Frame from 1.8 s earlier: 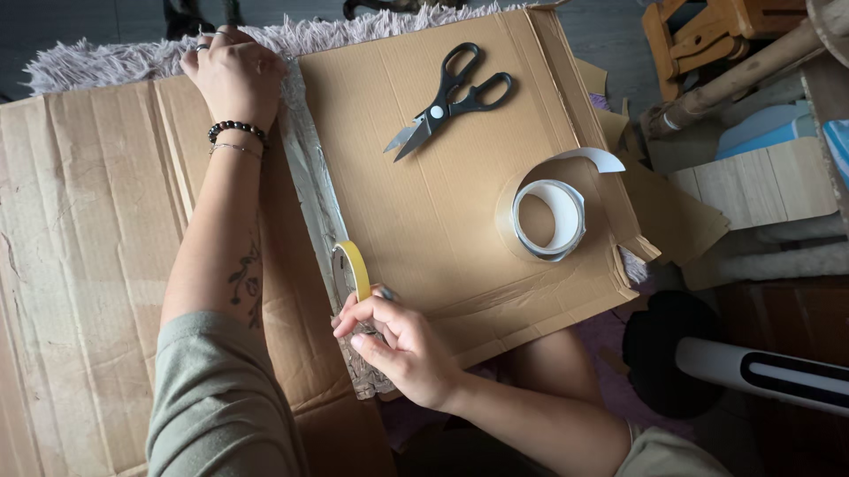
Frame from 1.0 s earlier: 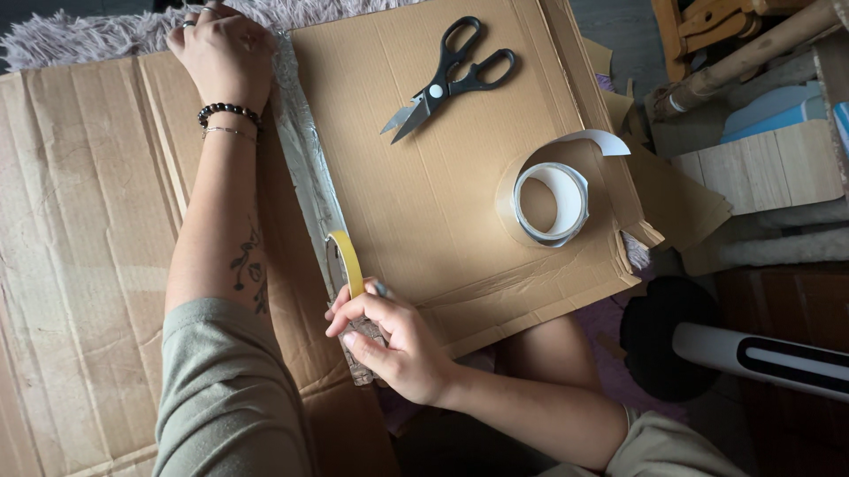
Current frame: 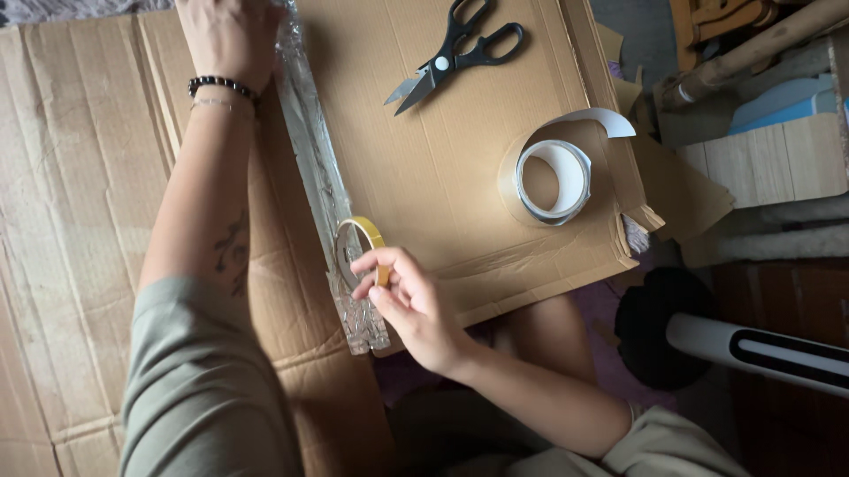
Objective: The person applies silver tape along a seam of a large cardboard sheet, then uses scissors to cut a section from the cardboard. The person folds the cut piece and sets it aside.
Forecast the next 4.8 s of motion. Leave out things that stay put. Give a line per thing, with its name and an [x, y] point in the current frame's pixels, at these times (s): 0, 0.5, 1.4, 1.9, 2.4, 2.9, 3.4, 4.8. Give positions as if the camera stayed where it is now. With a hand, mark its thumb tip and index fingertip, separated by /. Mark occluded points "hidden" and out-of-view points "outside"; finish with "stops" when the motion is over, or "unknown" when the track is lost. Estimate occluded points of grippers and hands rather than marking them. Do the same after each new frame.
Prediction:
thin yellowish clear tape roll: [362, 254] [358, 264] [371, 286] [370, 288] [376, 303] [391, 364] [400, 400] [412, 444]
left hand: [274, 26]/[271, 17] [297, 82]/[303, 62] [323, 120]/[305, 76] [335, 176]/[329, 167] [344, 196]/[331, 158] [342, 198]/[336, 177] [361, 251]/[333, 195] [366, 359]/[371, 336]
right hand: [370, 296]/[358, 274] [361, 309]/[347, 284] [372, 323]/[358, 298] [371, 325]/[354, 294] [391, 327]/[383, 288] [396, 357]/[387, 328] [402, 399]/[394, 378] [414, 427]/[397, 405]

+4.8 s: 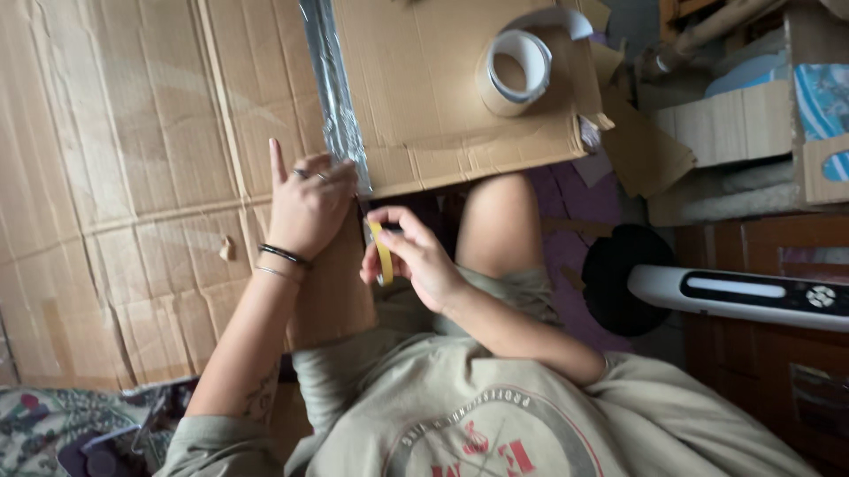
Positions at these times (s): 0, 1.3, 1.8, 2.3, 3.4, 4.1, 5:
thin yellowish clear tape roll: [381, 252] [359, 219] [370, 214] [370, 219] [357, 234] [334, 240] [329, 244]
black-handled scissors: outside outside outside [539, 15] [420, 180] [424, 34] [424, 34]
left hand: [352, 190]/[358, 169] [371, 195]/[366, 170] [379, 194]/[366, 165] [378, 193]/[366, 171] [373, 201]/[375, 192] [336, 198]/[351, 199] [333, 200]/[341, 190]

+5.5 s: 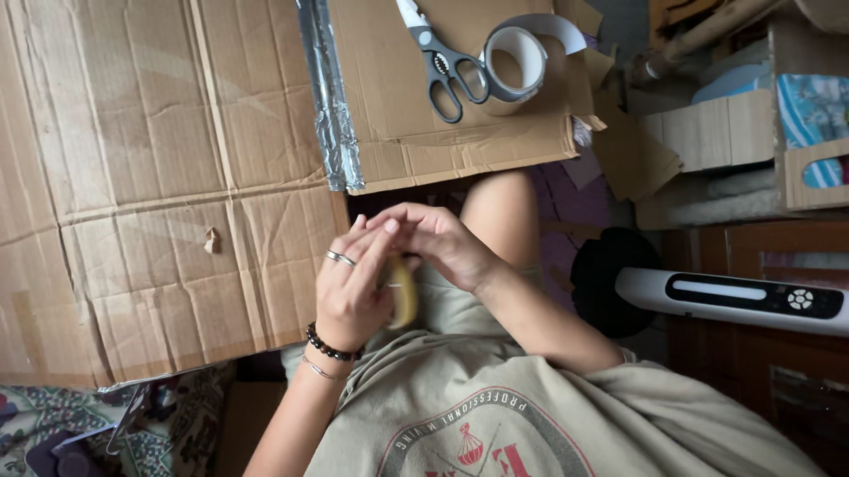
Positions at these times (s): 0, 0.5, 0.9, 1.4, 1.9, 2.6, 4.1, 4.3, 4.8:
thin yellowish clear tape roll: [401, 291] [434, 291] [418, 228] [374, 112] outside outside [336, 5] stops
left hand: [404, 263]/[392, 223] [431, 281]/[429, 246] [427, 265]/[427, 233] [384, 148]/[394, 133] [361, 30]/[369, 16] [357, 26]/outside [349, 32]/[343, 3] stops
right hand: [394, 237]/[375, 223] [416, 257]/[404, 228] [429, 183]/[426, 160] outside outside outside outside outside outside

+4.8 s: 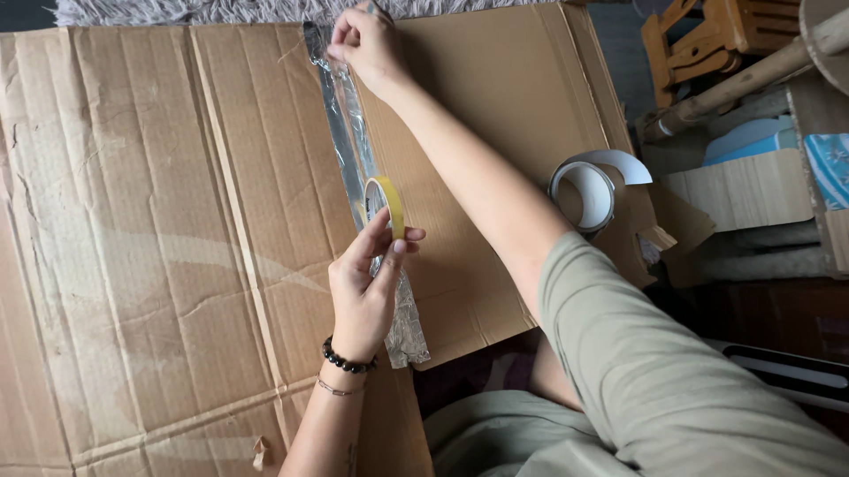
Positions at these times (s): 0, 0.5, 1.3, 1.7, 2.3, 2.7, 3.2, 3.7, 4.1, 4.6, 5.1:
thin yellowish clear tape roll: [385, 212] [392, 227] [423, 269] [416, 271] [430, 296] [430, 300] [453, 378] [448, 384] [450, 398] stops
left hand: [400, 244]/[390, 204] [401, 244]/[388, 207] [426, 268]/[428, 247] [407, 278]/[412, 266] [368, 170]/[371, 132] [386, 172]/[370, 137] [389, 206]/[370, 151] [396, 250]/[387, 216] [396, 252]/[388, 225] [395, 255]/[385, 225] [403, 278]/[386, 234]
right hand: [332, 52]/[342, 46] [331, 66]/[338, 59] [340, 78]/[344, 68] [425, 221]/[423, 234] [435, 327]/[428, 305] [433, 337]/[426, 321] [468, 390]/[454, 404] [464, 405]/[449, 414] [464, 419]/[453, 426] [457, 415]/[448, 426] [455, 410]/[447, 421]

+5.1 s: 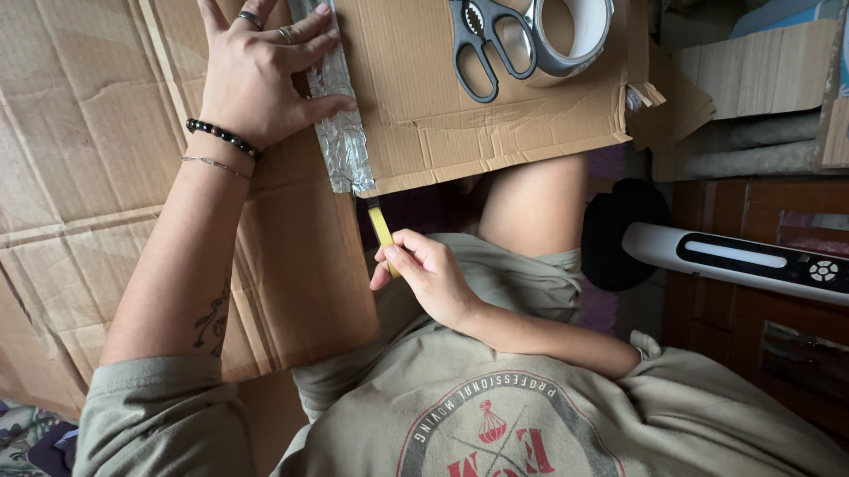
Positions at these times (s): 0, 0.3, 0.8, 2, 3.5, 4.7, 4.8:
thin yellowish clear tape roll: [383, 240] [380, 240] [381, 241] [390, 246] [382, 269] [383, 279] [385, 280]
black-handled scissors: [467, 7] [467, 7] [467, 7] [467, 7] [467, 7] [449, 12] [452, 16]
left hand: [344, 107]/[325, 48] [344, 109]/[325, 45] [342, 110]/[322, 46] [339, 93]/[331, 64] [353, 225]/[351, 236] [381, 259]/[372, 229] [383, 259]/[375, 230]
right hand: [388, 248]/[381, 261] [385, 248]/[378, 262] [385, 248]/[378, 261] [395, 243]/[383, 256] [399, 269]/[386, 282] [467, 57]/outside [464, 79]/[492, 20]

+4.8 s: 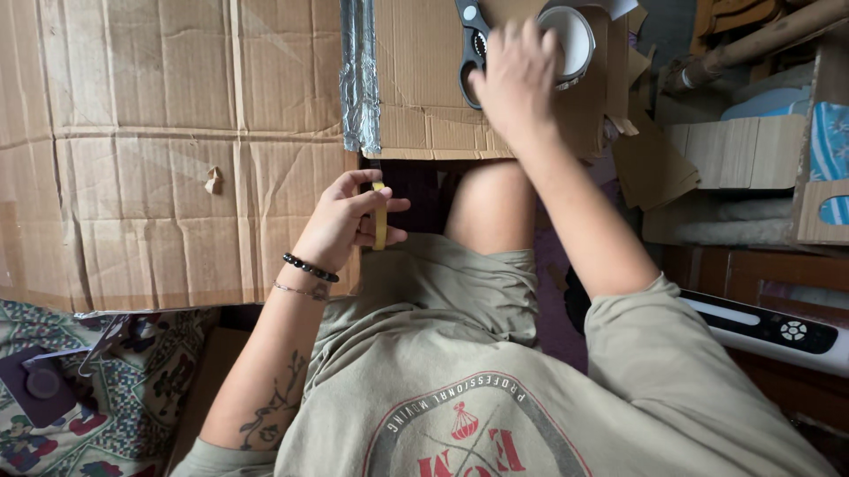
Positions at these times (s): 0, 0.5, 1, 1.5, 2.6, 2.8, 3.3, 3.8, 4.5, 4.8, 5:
thin yellowish clear tape roll: [379, 216] [377, 212] [377, 209] [374, 209] [340, 245] [336, 243] [336, 242] [339, 245] [373, 244] [362, 240] [368, 221]
black-handled scissors: [471, 19] [475, 74] [451, 154] [449, 150] [446, 22] stops
left hand: [383, 188]/[379, 176] [382, 186]/[380, 172] [382, 183]/[384, 169] [380, 183]/[384, 169] [327, 220]/[353, 204] [318, 219]/[346, 203] [318, 218]/[348, 201] [319, 219]/[351, 201] [388, 249]/[398, 203] [378, 245]/[383, 199] [381, 229]/[385, 177]
right hand: [474, 73]/[502, 27] [524, 127]/[507, 77] [495, 166]/[480, 177] [490, 157]/[481, 172] [432, 81]/[446, 38] [387, 169]/[381, 120] [379, 152]/[377, 145] [371, 157]/[377, 159] [399, 176]/[379, 182] [398, 196]/[377, 188] [388, 167]/[381, 161]

